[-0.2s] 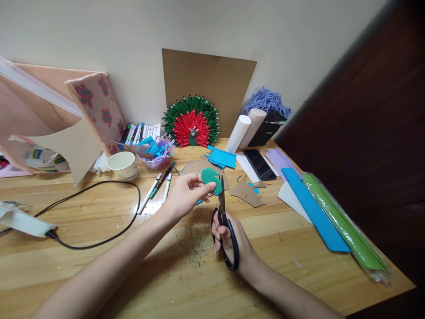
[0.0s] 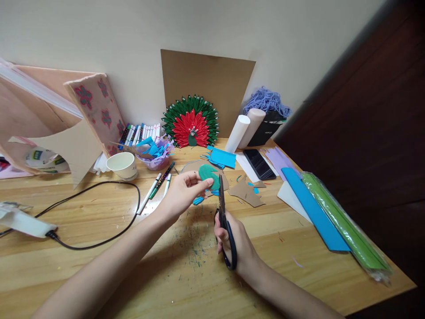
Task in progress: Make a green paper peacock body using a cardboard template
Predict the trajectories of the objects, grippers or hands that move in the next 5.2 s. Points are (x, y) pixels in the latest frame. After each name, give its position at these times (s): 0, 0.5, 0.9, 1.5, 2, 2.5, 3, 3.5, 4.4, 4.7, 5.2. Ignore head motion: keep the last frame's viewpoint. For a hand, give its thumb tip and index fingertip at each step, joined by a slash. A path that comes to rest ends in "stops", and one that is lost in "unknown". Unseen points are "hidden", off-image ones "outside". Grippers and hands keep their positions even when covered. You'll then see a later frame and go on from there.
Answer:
green paper peacock body: (209, 176) (204, 176) (205, 179) (205, 180) (207, 180) (205, 180) (204, 179) (205, 181) (201, 170) (201, 174) (199, 173)
black scissors: (224, 222) (224, 222) (223, 222) (223, 222) (222, 222) (222, 222) (221, 222) (221, 222) (249, 190) (253, 186) (252, 191)
left hand: (217, 180)/(211, 186) (210, 180)/(212, 185) (210, 183)/(212, 190) (210, 185)/(212, 191) (213, 185)/(214, 191) (210, 184)/(210, 191) (207, 184)/(208, 191) (209, 186)/(209, 194) (207, 175)/(207, 180) (211, 179)/(209, 179) (202, 169)/(202, 179)
right hand: (217, 230)/(214, 228) (240, 230)/(215, 234) (237, 229)/(216, 235) (237, 228)/(217, 235) (230, 228)/(216, 235) (219, 232)/(218, 234) (233, 236)/(217, 237) (225, 234)/(216, 235) (241, 187)/(248, 197) (245, 180)/(243, 192) (249, 192)/(257, 201)

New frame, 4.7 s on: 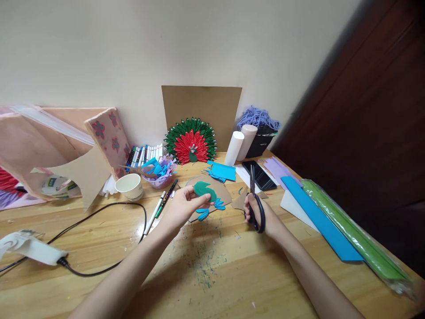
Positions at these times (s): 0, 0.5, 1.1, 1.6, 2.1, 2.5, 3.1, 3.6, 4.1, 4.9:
green paper peacock body: (204, 191) (202, 190) (209, 208) (213, 206) (213, 206) (213, 206) (211, 204) (211, 204) (206, 206) outside
left hand: (213, 194)/(212, 194) (204, 186)/(205, 194) (205, 199)/(208, 201) (211, 198)/(215, 196) (210, 196)/(215, 195) (210, 197)/(213, 197) (221, 215)/(211, 195) (219, 214)/(210, 199) (212, 217)/(205, 199) outside
right hand: (246, 193)/(246, 205) (253, 205)/(261, 213) (254, 206)/(263, 211) (253, 207)/(264, 212) (254, 207)/(264, 212) (254, 207)/(264, 211) (253, 207)/(263, 211) (254, 208)/(263, 211) (249, 203)/(255, 203) (32, 271)/(37, 261)

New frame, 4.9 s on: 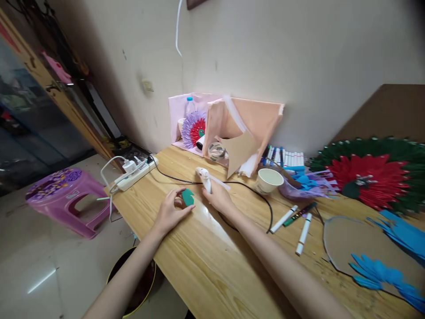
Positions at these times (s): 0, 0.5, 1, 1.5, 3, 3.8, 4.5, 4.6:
green paper peacock body: (188, 198) (186, 196) (188, 198) (188, 198) (188, 199) (187, 198) (183, 196) (176, 192)
white hot glue gun: (205, 178) (213, 198) (214, 198) (214, 199) (214, 199) (215, 198) (216, 190) (211, 181)
left hand: (193, 205)/(186, 188) (192, 206)/(186, 188) (194, 208)/(189, 189) (194, 208)/(189, 189) (194, 209)/(189, 190) (194, 209)/(188, 189) (189, 203)/(182, 187) (182, 197)/(173, 185)
right hand: (205, 189)/(204, 185) (213, 212)/(213, 218) (213, 211)/(216, 218) (213, 212)/(216, 220) (213, 212)/(213, 219) (213, 211)/(210, 214) (213, 202)/(212, 208) (207, 192)/(205, 195)

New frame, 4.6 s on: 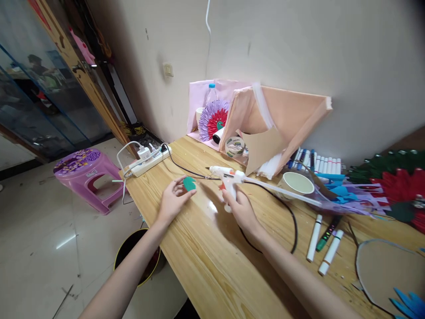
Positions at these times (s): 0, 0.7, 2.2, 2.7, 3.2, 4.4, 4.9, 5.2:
green paper peacock body: (189, 184) (270, 226) (291, 253) (291, 251) (292, 250) (278, 228) stops
white hot glue gun: (228, 177) (213, 166) stops
white paper cup: (296, 186) (296, 186) (306, 204) (309, 204) (313, 204) (303, 204) (315, 203) (315, 203)
small teal gem: hidden hidden hidden hidden hidden hidden (324, 239) (301, 241)
left hand: (195, 191)/(186, 176) (267, 239)/(274, 209) (282, 266)/(301, 240) unknown
right hand: (223, 188)/(220, 192) (287, 188)/(281, 180) (318, 208)/(310, 211) unknown

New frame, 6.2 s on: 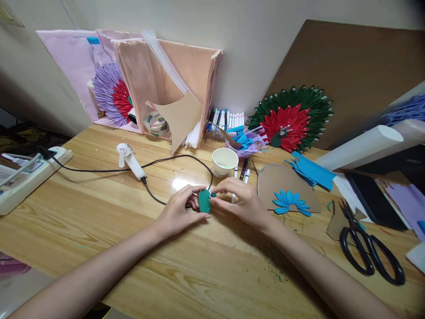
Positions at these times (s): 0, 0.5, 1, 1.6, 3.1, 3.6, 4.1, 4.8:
green paper peacock body: (205, 201) (204, 204) (205, 203) (205, 203) (204, 199) (204, 199) (204, 199) (217, 211)

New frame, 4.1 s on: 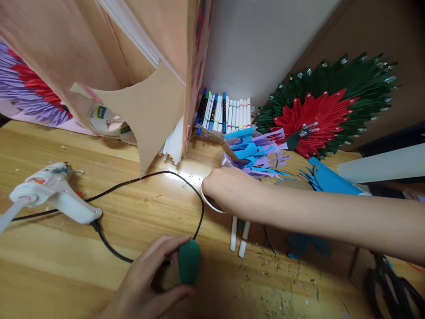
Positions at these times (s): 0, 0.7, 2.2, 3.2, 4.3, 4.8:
green paper peacock body: (189, 262) (209, 293) (233, 281) (234, 290) stops
small dark purple gem: hidden (248, 291) (274, 314) (242, 289) stops
left hand: (191, 285)/(192, 238) outside/(211, 266) (243, 318)/(233, 254) outside/(239, 263) outside/(240, 265) outside/(239, 265)
right hand: (209, 190)/(207, 199) (250, 303)/(246, 288) (265, 317)/outside (245, 291)/(247, 294) stops

